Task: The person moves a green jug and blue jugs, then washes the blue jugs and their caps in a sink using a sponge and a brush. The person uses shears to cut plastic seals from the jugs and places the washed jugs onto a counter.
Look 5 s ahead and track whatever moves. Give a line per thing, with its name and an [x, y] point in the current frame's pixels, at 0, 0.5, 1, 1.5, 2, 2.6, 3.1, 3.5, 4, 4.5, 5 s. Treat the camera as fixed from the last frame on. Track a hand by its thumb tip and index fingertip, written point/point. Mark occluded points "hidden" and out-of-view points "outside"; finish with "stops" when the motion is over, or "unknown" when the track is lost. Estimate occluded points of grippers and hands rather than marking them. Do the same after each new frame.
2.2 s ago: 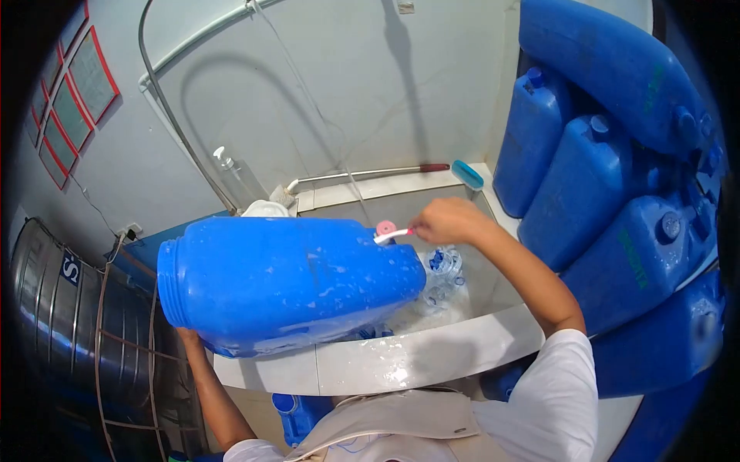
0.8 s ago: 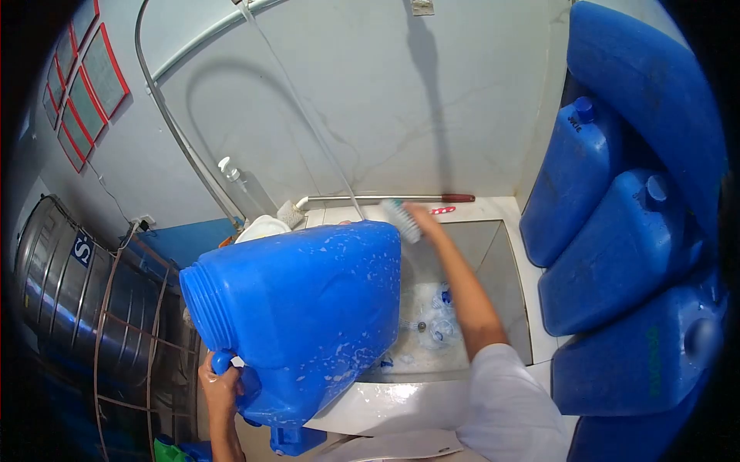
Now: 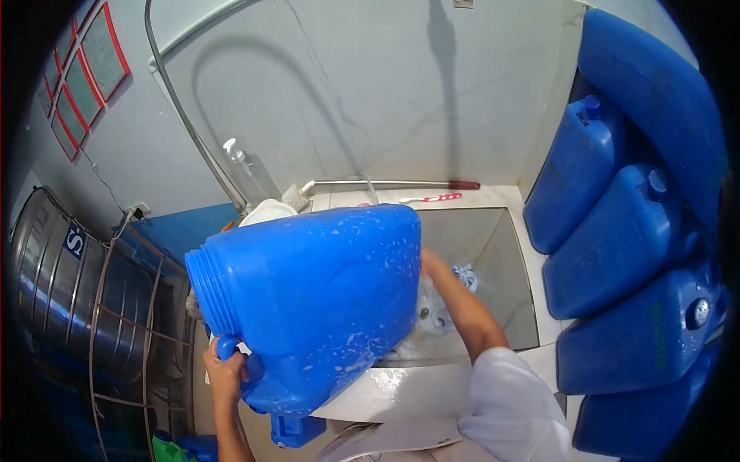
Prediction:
blue wide-mouth jug: [310, 303] [306, 301] [333, 284] [397, 288] [388, 281] [413, 275] [410, 275] [393, 275] [375, 297] [381, 293] [397, 274]
teal scrub brush: hidden hidden [477, 206] [493, 199] stops
left hand: [240, 352]/[240, 342] [236, 356]/[236, 346] [264, 323]/[267, 308] [365, 287]/[365, 276] [362, 269]/[365, 263] [408, 242]/[397, 221] [387, 229]/[383, 217] [372, 249]/[363, 248] [331, 278]/[331, 295] [342, 283]/[338, 295] [377, 240]/[369, 222]
right hand: [401, 247]/[391, 255] [393, 215]/[385, 225] [482, 208]/[482, 200] [373, 196]/[372, 201] [364, 195]/[363, 202] [364, 192]/[362, 195] [367, 194]/[363, 197] [367, 188]/[360, 191] [373, 199]/[368, 202] [364, 189]/[361, 193] [360, 188]/[358, 193]

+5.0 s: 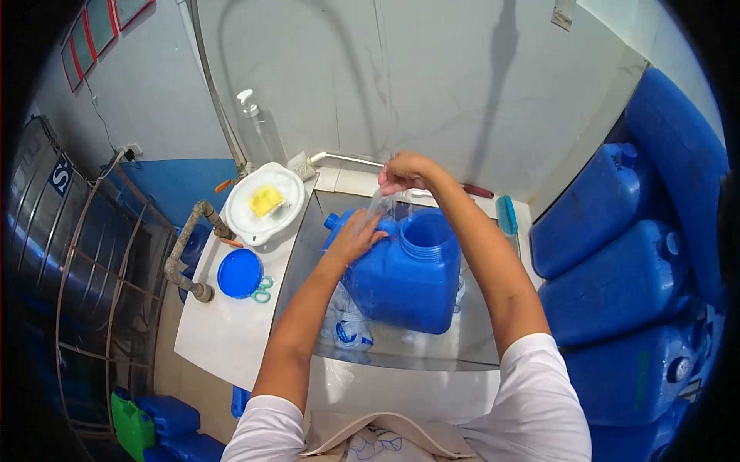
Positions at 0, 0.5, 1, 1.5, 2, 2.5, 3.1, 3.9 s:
blue wide-mouth jug: [402, 271] [395, 281] [392, 292] [323, 245] [284, 254] [263, 209] [408, 256] [426, 250]
left hand: [388, 231]/[384, 211] [381, 241]/[365, 254] [317, 282]/[329, 283] [257, 327]/[282, 320] [188, 336]/[218, 324] [168, 312]/[196, 299] [250, 216]/[267, 174] [338, 184]/[330, 159]
right hand: [383, 173]/[380, 177] [388, 175]/[385, 180] [382, 260]/[381, 229] [338, 108]/[369, 102] [316, 120]/[347, 110] [312, 73]/[350, 78] [466, 252]/[474, 233] [517, 256]/[524, 246]

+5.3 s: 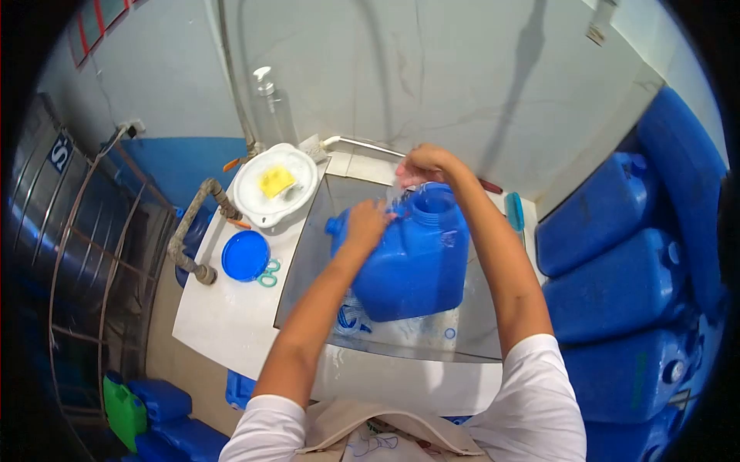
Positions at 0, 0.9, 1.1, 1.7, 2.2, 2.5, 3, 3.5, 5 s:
blue wide-mouth jug: [407, 260] [399, 275] [391, 276] [301, 229] [293, 204] [337, 235] [299, 217] [289, 194] [502, 225]
left hand: [398, 214]/[381, 207] [392, 251]/[390, 261] [319, 269]/[329, 269] [183, 316]/[223, 307] [175, 305]/[203, 288] [225, 315]/[244, 305] [193, 316]/[214, 301] [188, 307]/[206, 293] [225, 194]/[228, 199]
right hand: [404, 162]/[399, 170] [391, 243]/[389, 213] [388, 232]/[389, 206] [358, 83]/[391, 77] [376, 60]/[404, 62] [379, 96]/[405, 92] [365, 84]/[397, 86] [369, 67]/[398, 68] [462, 266]/[448, 252]

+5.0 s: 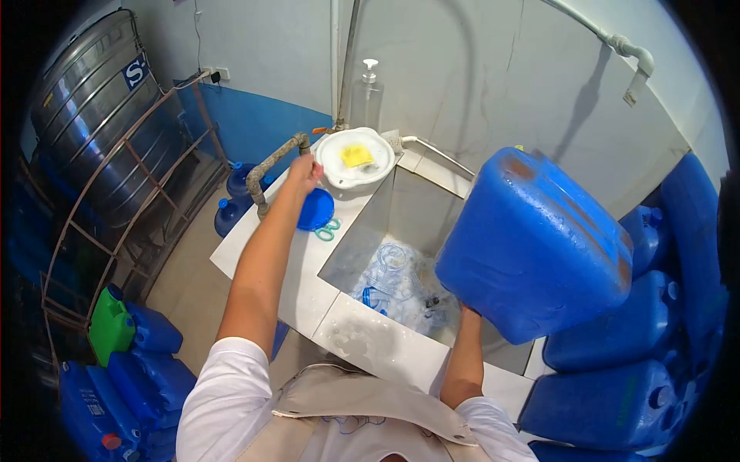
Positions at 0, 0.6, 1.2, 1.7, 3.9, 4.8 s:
blue wide-mouth jug: [534, 245] [539, 251] hidden hidden [556, 240] [474, 300]
left hand: [312, 150]/[314, 155] [304, 144]/[305, 143] [308, 146]/[304, 142] [311, 148]/[304, 140] [416, 201]/[407, 186] [323, 225]/[320, 222]

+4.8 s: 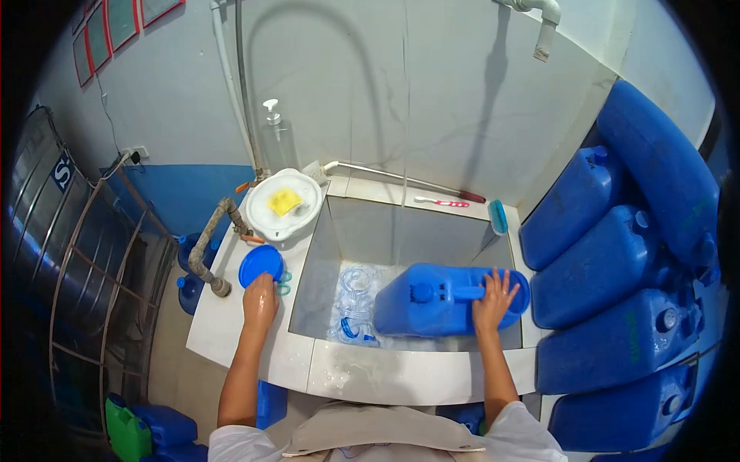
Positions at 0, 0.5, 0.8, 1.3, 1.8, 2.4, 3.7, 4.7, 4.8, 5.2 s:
blue wide-mouth jug: [445, 300] [440, 314] [440, 314] [440, 314] [440, 314] [440, 314] [446, 317] [434, 318] stops
large blue jug cap: [261, 266] [384, 237] [397, 232] [390, 219] [396, 209] [407, 200] [500, 316] [494, 317] [492, 317] [485, 314]
left hand: [274, 283]/[271, 281] [382, 221]/[383, 226] [393, 212]/[397, 214] [392, 195]/[392, 200] [392, 230]/[397, 225] [406, 204]/[406, 196] [449, 324]/[448, 310] [434, 325]/[432, 311] [435, 325]/[433, 311] [434, 319]/[433, 306]
right hand: [481, 292]/[486, 276] [401, 176]/[396, 183] [395, 182]/[392, 186] [397, 174]/[394, 178] [398, 170]/[395, 173] [401, 171]/[399, 174] [518, 294]/[516, 289] [467, 311]/[472, 285] [467, 296]/[481, 276] [629, 239]/[666, 234]

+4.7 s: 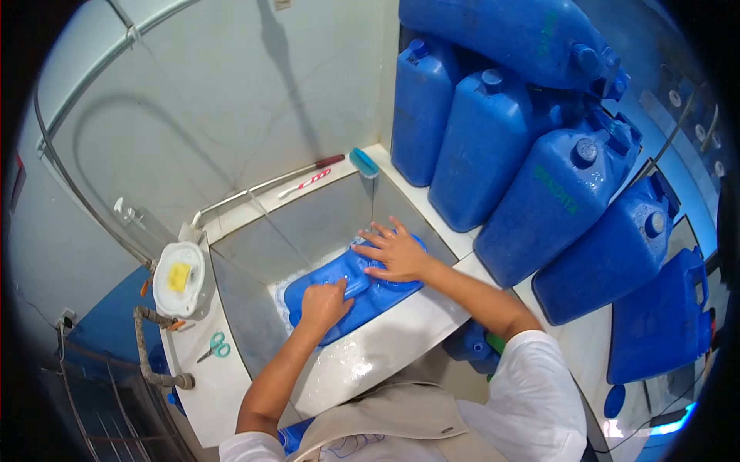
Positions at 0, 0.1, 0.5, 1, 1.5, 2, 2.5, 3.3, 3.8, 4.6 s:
blue wide-mouth jug: [350, 291] [352, 291] [349, 288] [325, 252] [321, 203] [324, 211] [289, 207] [391, 166] [437, 166] [438, 162]
large blue jug cap: [401, 256] [403, 256] [397, 257] [343, 174] [346, 112] [339, 114] [329, 107] [480, 66] stops
blue capped jug: [480, 150] [480, 150] [477, 149] [471, 158] [481, 162] [473, 166] [484, 225] [540, 372] [604, 428] [653, 329]
blue jug with green lettering: [509, 35] [509, 35] [509, 35] [509, 35] [522, 25] [523, 38] stops
left hand: [352, 298]/[341, 288] [352, 298]/[341, 288] [347, 294]/[338, 283] [286, 240]/[276, 223] [270, 176]/[262, 159] [263, 186]/[256, 168] [244, 160]/[241, 142] [398, 85]/[392, 68] [413, 109]/[403, 88] [417, 112]/[402, 92]
right hand: [368, 269]/[357, 243] [361, 255]/[364, 228] [484, 104]/[525, 75] [468, 118]/[502, 79] [548, 50]/[550, 83] [450, 143]/[498, 83] [507, 171]/[550, 98] [558, 456]/[652, 331] unknown

